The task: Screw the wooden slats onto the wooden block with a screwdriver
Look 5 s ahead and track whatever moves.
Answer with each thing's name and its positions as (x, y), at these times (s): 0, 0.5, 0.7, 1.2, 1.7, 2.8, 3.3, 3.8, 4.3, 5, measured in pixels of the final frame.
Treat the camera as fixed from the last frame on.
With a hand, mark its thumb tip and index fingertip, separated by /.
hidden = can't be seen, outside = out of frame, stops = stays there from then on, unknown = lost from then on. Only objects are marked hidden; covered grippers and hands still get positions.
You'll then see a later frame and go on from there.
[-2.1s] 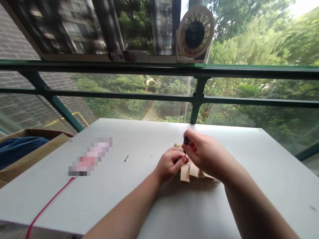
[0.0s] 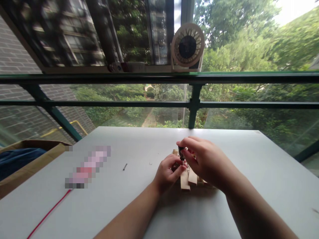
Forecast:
right hand: (186, 150)/(180, 148) (188, 154)/(177, 148) (187, 154)/(177, 151) (184, 153)/(186, 151) (189, 153)/(182, 151) (190, 153)/(189, 152) (187, 152)/(194, 153) (190, 153)/(183, 154) (187, 153)/(187, 151) (188, 155)/(184, 151)

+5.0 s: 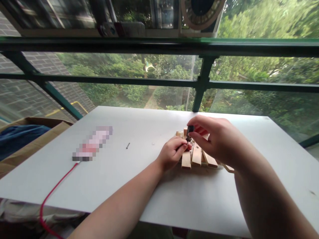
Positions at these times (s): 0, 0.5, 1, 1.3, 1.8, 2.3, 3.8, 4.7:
right hand: (195, 135)/(190, 131) (190, 134)/(197, 135) (190, 132)/(200, 134) (198, 133)/(187, 127) (194, 132)/(191, 127) (192, 132)/(193, 129) (196, 134)/(197, 133) (196, 134)/(191, 131)

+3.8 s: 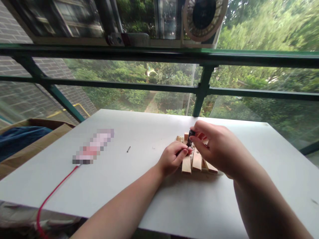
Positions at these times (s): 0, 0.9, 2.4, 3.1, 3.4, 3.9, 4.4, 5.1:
right hand: (196, 139)/(198, 139) (197, 139)/(191, 136) (193, 138)/(192, 136) (195, 144)/(186, 132) (196, 135)/(192, 136) (197, 133)/(198, 135) (194, 135)/(196, 136) (198, 134)/(189, 130)

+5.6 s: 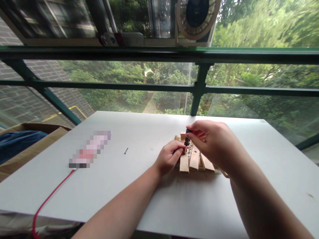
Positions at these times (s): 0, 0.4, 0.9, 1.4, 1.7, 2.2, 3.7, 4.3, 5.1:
left hand: (182, 149)/(187, 150) (186, 152)/(186, 150) (185, 151)/(187, 152) (183, 153)/(188, 152) (185, 161)/(188, 152) (184, 152)/(188, 152) stops
right hand: (191, 135)/(190, 134) (190, 133)/(199, 137) (193, 135)/(184, 132) (193, 135)/(185, 132) (193, 136)/(187, 133) (189, 136)/(196, 136) (185, 136)/(196, 140) (190, 137)/(184, 133) (184, 137)/(196, 139)

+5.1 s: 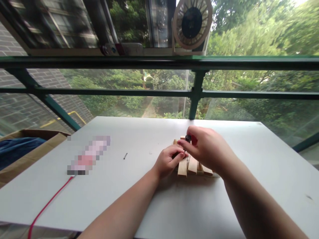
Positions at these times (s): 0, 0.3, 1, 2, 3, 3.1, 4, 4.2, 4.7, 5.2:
left hand: (184, 155)/(186, 156) (183, 154)/(186, 156) (183, 154)/(185, 157) (183, 155)/(186, 155) (183, 154)/(186, 156) (182, 154)/(185, 155) (182, 165)/(186, 158) (182, 180)/(188, 157) (180, 187)/(188, 152) (182, 182)/(188, 152)
right hand: (182, 142)/(194, 143) (192, 145)/(181, 138) (192, 141)/(191, 142) (187, 138)/(195, 141) (188, 139)/(188, 139) (187, 139)/(191, 142) stops

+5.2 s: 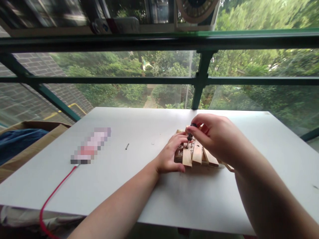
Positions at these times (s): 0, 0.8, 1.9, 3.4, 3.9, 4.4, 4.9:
left hand: (187, 173)/(192, 142) (185, 159)/(192, 144) (184, 150)/(189, 147) stops
right hand: (191, 129)/(198, 133) (204, 129)/(192, 121) (195, 126)/(203, 131) (195, 129)/(192, 129) (192, 126)/(202, 130) (195, 126)/(199, 132) (194, 129)/(192, 128)

